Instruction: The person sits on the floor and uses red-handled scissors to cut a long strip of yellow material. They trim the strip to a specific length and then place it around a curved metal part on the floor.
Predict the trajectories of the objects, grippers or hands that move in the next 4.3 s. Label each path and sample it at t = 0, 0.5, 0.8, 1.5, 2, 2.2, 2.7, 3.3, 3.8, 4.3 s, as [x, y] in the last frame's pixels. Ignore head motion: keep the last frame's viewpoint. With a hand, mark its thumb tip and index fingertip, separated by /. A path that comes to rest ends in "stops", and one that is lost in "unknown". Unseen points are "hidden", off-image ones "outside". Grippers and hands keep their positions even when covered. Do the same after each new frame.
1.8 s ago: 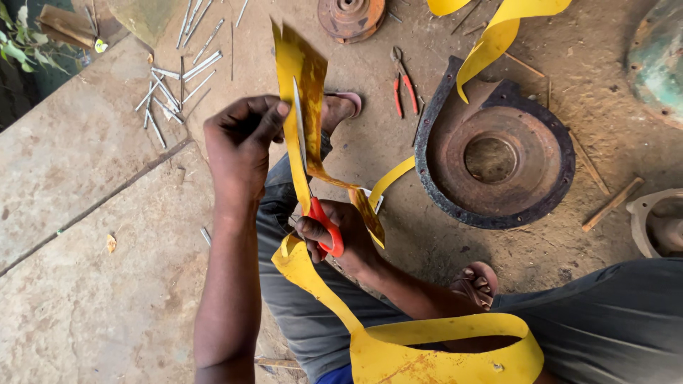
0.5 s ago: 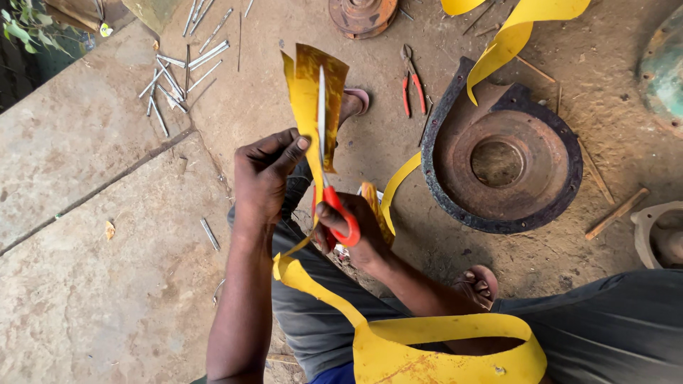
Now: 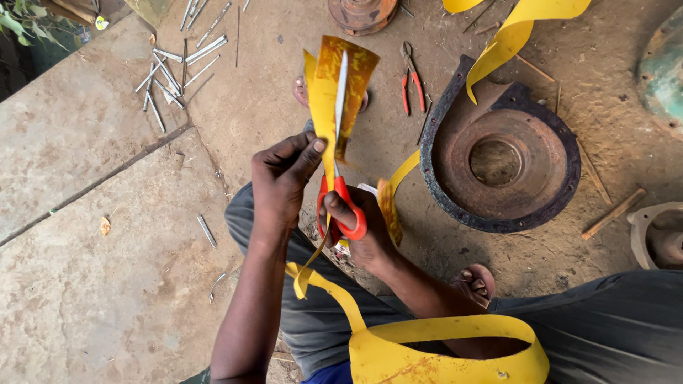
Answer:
red-handled scissors: [337, 173] [356, 163] [351, 165] [354, 160] [344, 157] [349, 149] [348, 149] [350, 149] [387, 142] [422, 150]
yellow gasket strip with stained underside: [388, 208] [395, 186] [394, 184] [397, 174] [397, 168] [394, 169] [367, 227] [330, 213] [359, 223] [367, 224]
ring-shaped yellow offcut: [416, 352] [415, 355] [418, 352] [430, 346] [435, 334] [437, 338] [436, 340] [426, 330] [408, 237] [385, 255]
left hand: [322, 147]/[324, 139] [342, 153]/[343, 150] [343, 108]/[338, 114] [333, 107]/[338, 119] [309, 100]/[314, 107] [317, 93]/[315, 108] [311, 95]/[316, 105] [300, 95]/[306, 89] [376, 96]/[372, 105] [363, 86]/[357, 100]
right hand: [334, 194]/[322, 210] [360, 182]/[336, 197] [350, 187]/[333, 197] [352, 188]/[337, 192] [342, 202]/[342, 197] [355, 200]/[341, 195] [355, 195]/[354, 200] [357, 180]/[367, 195] [380, 148]/[385, 170] [412, 160]/[407, 176]

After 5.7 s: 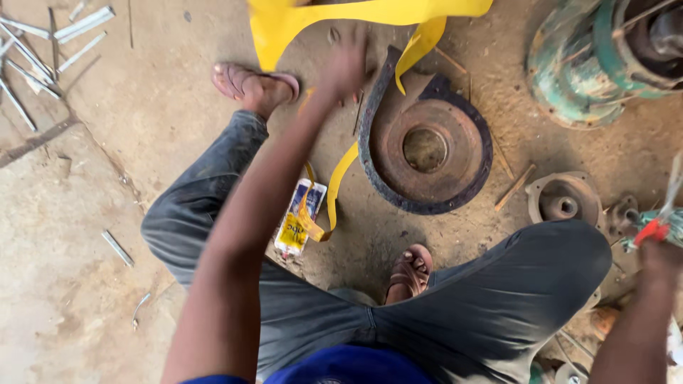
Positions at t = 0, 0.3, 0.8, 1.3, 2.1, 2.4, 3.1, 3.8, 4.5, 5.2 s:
yellow gasket strip with stained underside: [317, 229] [317, 229] [322, 196] [332, 188] [277, 133] [279, 150] [369, 232] [449, 209] [432, 213] [447, 198]
ring-shaped yellow offcut: [293, 21] [319, 65] stops
left hand: [385, 88]/[381, 57] [347, 195]/[331, 175] [338, 181]/[337, 186] [325, 195]/[325, 193] [291, 147]/[283, 153] [287, 151]/[279, 153] [301, 157]/[333, 160] [390, 143]/[384, 136] [372, 158]/[371, 157] [386, 171]/[384, 162]
right hand: [637, 203]/[662, 213] [551, 242]/[565, 252] [597, 289]/[613, 298] [592, 212]/[606, 196] [283, 135]/[306, 122] [289, 128]/[298, 128] [409, 141]/[400, 147] [476, 133]/[492, 128] [466, 163]/[477, 151] [485, 140]/[498, 132]

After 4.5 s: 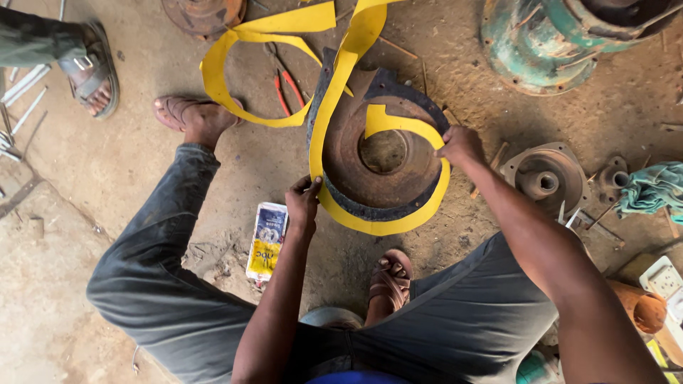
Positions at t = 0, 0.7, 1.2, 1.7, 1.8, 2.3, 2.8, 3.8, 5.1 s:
yellow gasket strip with stained underside: [376, 227] [385, 215] [381, 221] [383, 217] stops
left hand: [322, 169]/[323, 167] [340, 180]/[337, 170] [335, 164]/[317, 160] [325, 147]/[316, 148] [324, 149]/[316, 149] [316, 154]/[312, 153] [319, 143]/[305, 132] [394, 221]/[395, 193] [390, 222]/[403, 202]
right hand: [427, 154]/[438, 139] [443, 126]/[455, 115] [438, 130]/[446, 115] [440, 120]/[448, 111] [441, 119]/[449, 110] [441, 115]/[450, 108] [436, 110]/[449, 101] [422, 172]/[432, 114] [423, 173]/[427, 119]

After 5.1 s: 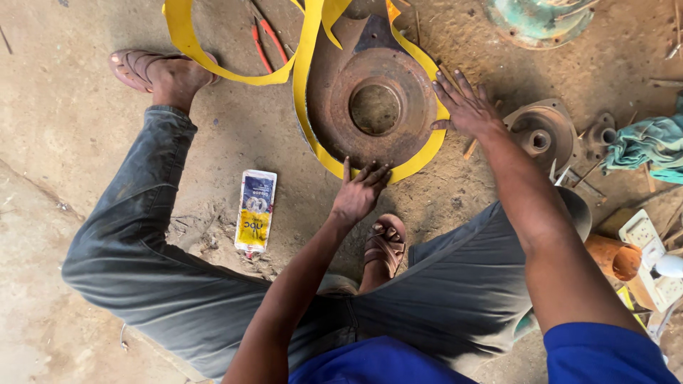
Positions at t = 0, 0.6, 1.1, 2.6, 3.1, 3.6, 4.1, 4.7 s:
left hand: [386, 184]/[398, 163] [391, 181]/[398, 163] [400, 179]/[396, 167] [392, 170]/[389, 166] [365, 148]/[356, 135] [366, 153]/[314, 122] [361, 155]/[316, 123] [299, 142]/[262, 132]
right hand: [419, 131]/[424, 72] [420, 132]/[423, 71] [429, 139]/[426, 67] [354, 84]/[370, 5] [355, 96]/[360, 28] [353, 90]/[361, 19] [352, 89]/[363, 22] [352, 102]/[356, 35]

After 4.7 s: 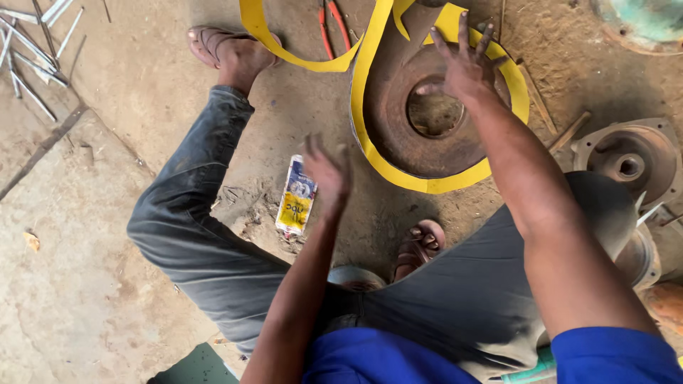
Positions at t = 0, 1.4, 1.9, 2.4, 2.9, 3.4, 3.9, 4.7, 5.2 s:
yellow gasket strip with stained underside: [429, 186] [408, 176] [411, 177] [409, 178] [401, 176] stops
yellow and blue grease pouch: [298, 195] outside outside outside stops
left hand: [348, 137]/[313, 122] [297, 49]/[309, 1] outside [388, 122]/[395, 111] [340, 168]/[340, 156] [325, 158]/[302, 146] [341, 184]/[291, 162] [360, 160]/[326, 142] [310, 133]/[300, 123]
right hand: [410, 100]/[426, 26] [421, 92]/[436, 14] [423, 93]/[436, 15] [422, 95]/[435, 23] outside outside outside outside outside

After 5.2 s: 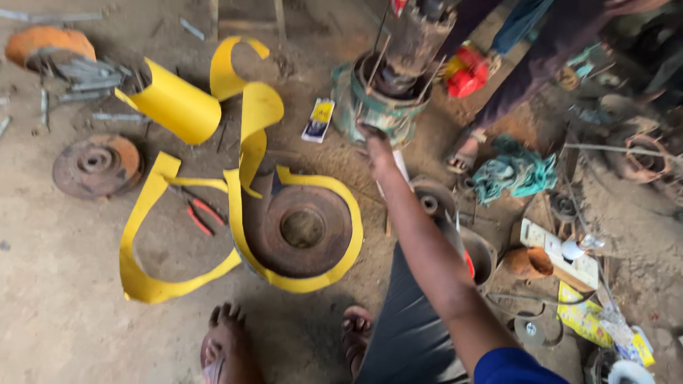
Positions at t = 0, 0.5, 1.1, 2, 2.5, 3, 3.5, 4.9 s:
yellow gasket strip with stained underside: [299, 285] [299, 285] [299, 285] [307, 276] [304, 269] [312, 267] [311, 282] [311, 282]
ring-shaped yellow offcut: [176, 235] [176, 235] [174, 229] [158, 203] [166, 212] stops
curled yellow sheet with pointed tip: [257, 126] [257, 126] [257, 126] [257, 126] [265, 113] [144, 49] [103, 135] [103, 135]
left hand: [218, 287]/[205, 288] [211, 279]/[177, 292] [242, 268]/[224, 252] [236, 151]/[198, 140] [235, 105]/[236, 106] [119, 57]/[57, 19] [160, 178]/[142, 164] [147, 166]/[168, 140]
right hand: [354, 112]/[354, 112] [378, 146]/[384, 138] [338, 171]/[334, 160] [308, 172]/[306, 165] [310, 169]/[309, 162] [279, 162]/[281, 155] [311, 163]/[312, 155] outside

